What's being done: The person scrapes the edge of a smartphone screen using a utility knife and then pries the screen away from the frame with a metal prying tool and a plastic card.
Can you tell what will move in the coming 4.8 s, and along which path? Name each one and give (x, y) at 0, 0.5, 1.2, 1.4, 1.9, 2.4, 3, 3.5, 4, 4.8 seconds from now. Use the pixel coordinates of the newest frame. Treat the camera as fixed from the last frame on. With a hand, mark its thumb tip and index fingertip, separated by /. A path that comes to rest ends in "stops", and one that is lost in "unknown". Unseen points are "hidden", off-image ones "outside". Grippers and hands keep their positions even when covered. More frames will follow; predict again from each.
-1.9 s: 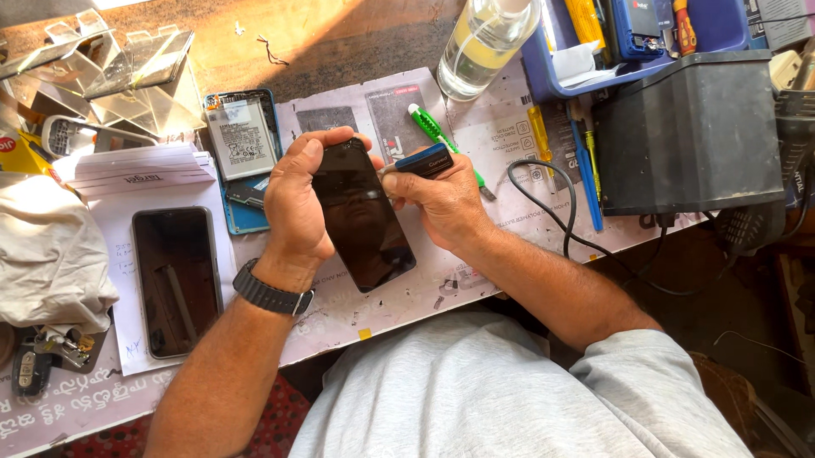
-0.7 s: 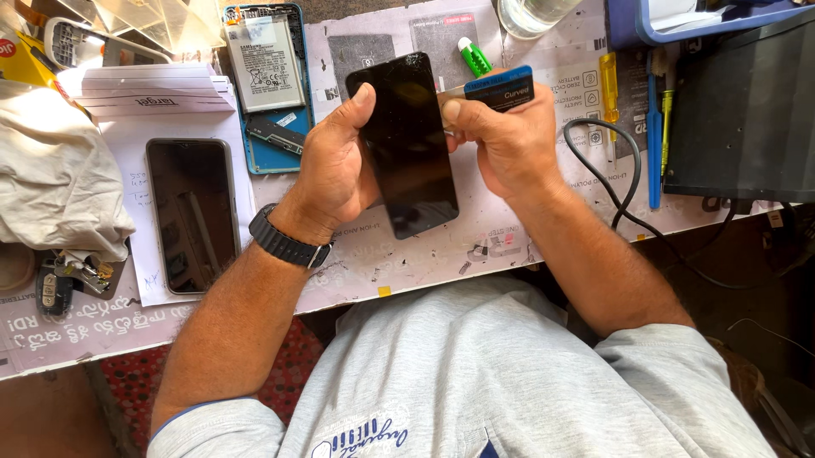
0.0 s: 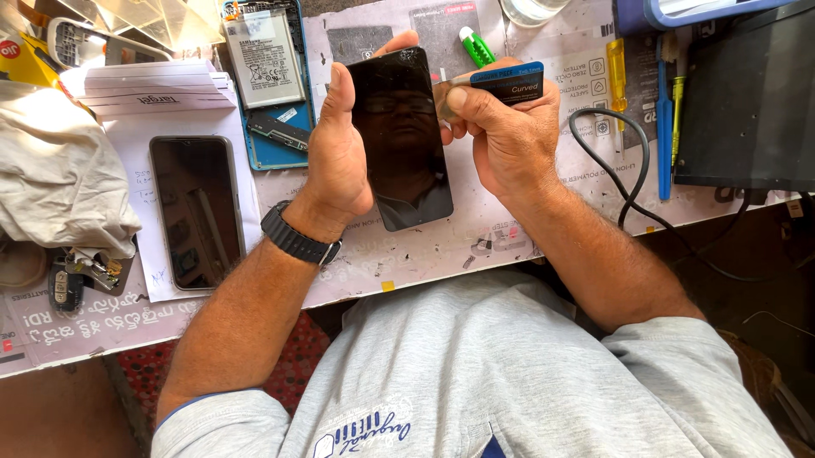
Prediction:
black smartphone with cracked screen: (400, 139) (409, 148) (412, 147) (409, 149) (403, 155) (407, 154) (410, 160) (410, 162) (407, 179) (404, 177)
metal prying tool with blue and black handle: (492, 87) (497, 84) (503, 83) (501, 85) (497, 85) (498, 86) (504, 86) (508, 83) (512, 99) (495, 121)
left hand: (330, 68)/(413, 46) (349, 77)/(430, 54) (349, 72)/(433, 52) (334, 74)/(433, 50) (338, 68)/(431, 60) (347, 70)/(429, 62) (354, 77)/(436, 73) (351, 79)/(444, 79) (360, 79)/(453, 95) (357, 79)/(441, 87)
right hand: (458, 93)/(468, 95) (465, 93)/(473, 90) (467, 92)/(475, 91) (465, 95)/(472, 92) (462, 104)/(469, 97) (462, 98)/(471, 94) (469, 98)/(477, 95) (474, 104)/(484, 100) (486, 132)/(478, 126) (458, 117)/(459, 153)

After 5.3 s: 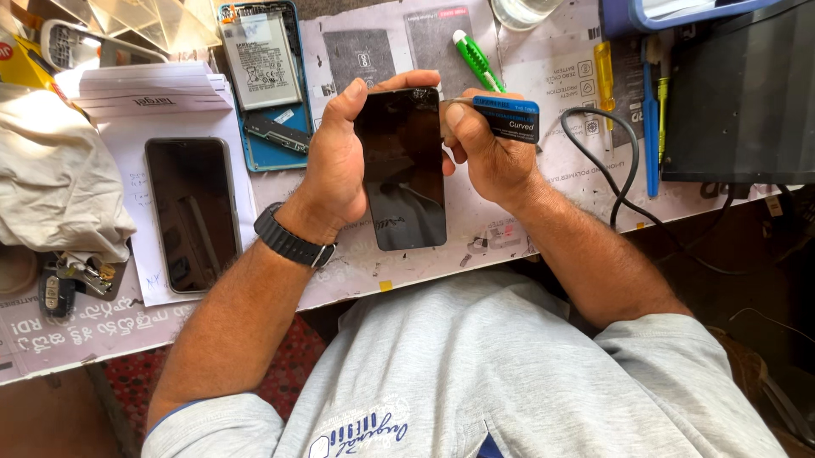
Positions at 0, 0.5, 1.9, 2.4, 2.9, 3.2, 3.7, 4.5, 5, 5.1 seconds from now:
black smartphone with cracked screen: (402, 168) (398, 174) (407, 176) (406, 177) stops
metal prying tool with blue and black handle: (492, 117) (491, 114) (495, 115) (494, 116) (498, 118) (499, 118) (500, 116) (504, 121) (507, 117) (509, 116)
left hand: (355, 80)/(438, 83) (362, 86)/(438, 94) (366, 87)/(445, 91) (367, 90)/(445, 95) (370, 97)/(445, 102) (373, 97)/(447, 104) (375, 96)/(449, 105) (381, 102)/(454, 115) (375, 102)/(450, 106) (372, 101)/(451, 103)
right hand: (458, 110)/(454, 143) (455, 113)/(454, 147) (458, 110)/(454, 143) (457, 111)/(456, 149) (460, 115)/(462, 152) (461, 118)/(461, 151) (462, 117)/(463, 150) (466, 125)/(466, 154) (470, 130)/(496, 156) (474, 134)/(495, 155)

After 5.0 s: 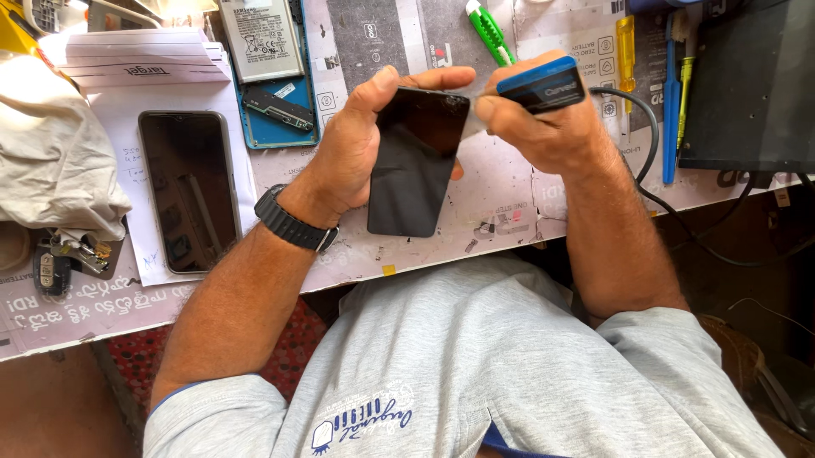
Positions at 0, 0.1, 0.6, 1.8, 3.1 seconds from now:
metal prying tool with blue and black handle: (526, 92) (527, 90) (521, 101) (516, 86) (500, 78)
left hand: (384, 70)/(465, 78) (381, 69)/(466, 74) (387, 72)/(469, 98) (379, 48)/(459, 61) (384, 57)/(441, 58)
right hand: (484, 105)/(510, 134) (488, 109)/(510, 134) (489, 112)/(505, 132) (479, 98)/(494, 122) (461, 84)/(457, 108)

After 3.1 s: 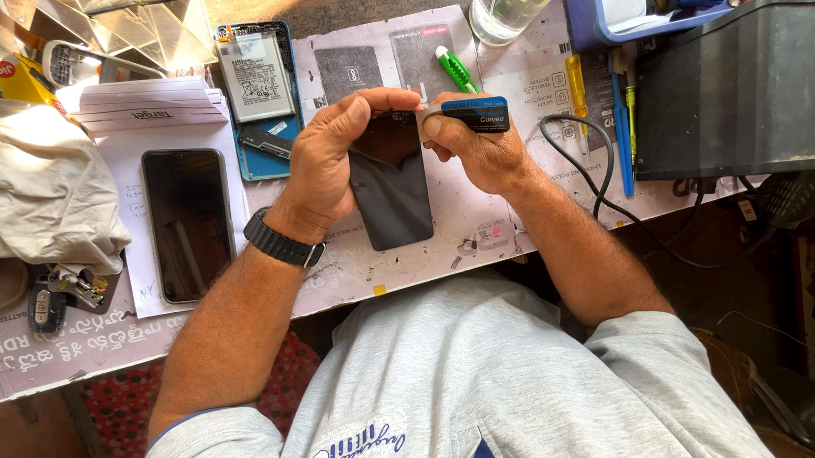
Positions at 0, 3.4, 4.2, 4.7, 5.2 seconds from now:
black smartphone with cracked screen: (387, 181) (366, 174) (370, 178) (368, 168) (371, 151)
metal prying tool with blue and black handle: (463, 116) (472, 163) (463, 177) (454, 171) (451, 165)
left hand: (359, 103)/(409, 101) (283, 102)/(368, 117) (320, 119)/(381, 131) (308, 89)/(365, 109) (300, 92)/(362, 79)
right hand: (429, 123)/(428, 143) (430, 181)/(435, 195) (424, 205)/(442, 216) (415, 190)/(425, 203) (438, 170)/(436, 185)

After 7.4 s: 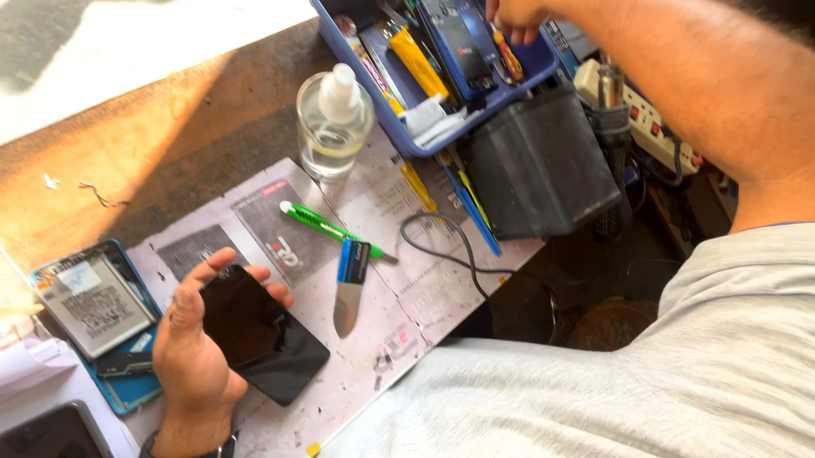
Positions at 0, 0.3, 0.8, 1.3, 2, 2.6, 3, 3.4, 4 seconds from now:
purple printed plastic card: hidden hidden (456, 16) (425, 89) (356, 248) (361, 239) stops
left hand: (181, 288)/(229, 258) (180, 287)/(230, 256) (178, 288)/(227, 256) (213, 275)/(252, 251) (192, 284)/(243, 260) (179, 291)/(238, 255) (182, 288)/(240, 253) (183, 292)/(244, 260) (175, 293)/(237, 264)
right hand: (500, 33)/(512, 31) (474, 36)/(501, 42) (447, 46)/(471, 11) unknown

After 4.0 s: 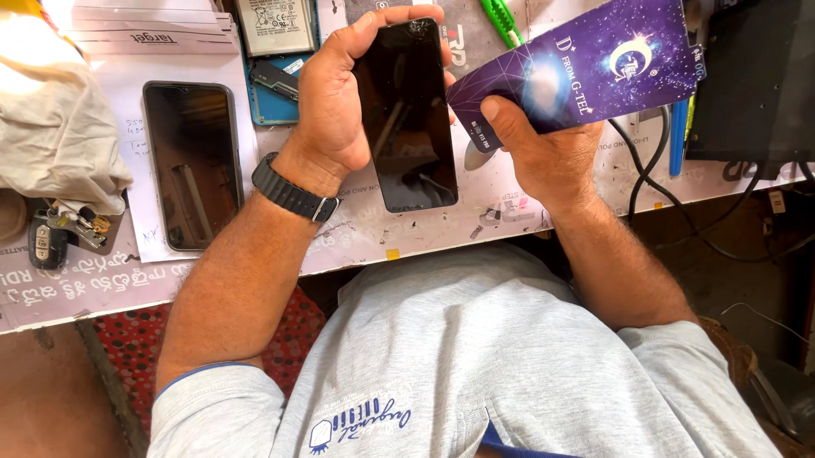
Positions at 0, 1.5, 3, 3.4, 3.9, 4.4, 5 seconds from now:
purple printed plastic card: (573, 71) (549, 89) (518, 96) (510, 104) (507, 101) (503, 105) (485, 146)
left hand: (363, 17)/(430, 22) (382, 32)/(429, 54) (379, 19)/(438, 24) (374, 19)/(436, 25) (370, 23)/(426, 40) (371, 26)/(425, 48) (351, 25)/(406, 47)
right hand: (490, 104)/(497, 95) (469, 141)/(484, 120) (478, 124)/(472, 133) (507, 133)/(492, 128) (458, 147)/(462, 161) (486, 124)/(473, 126) (467, 159)/(458, 179)

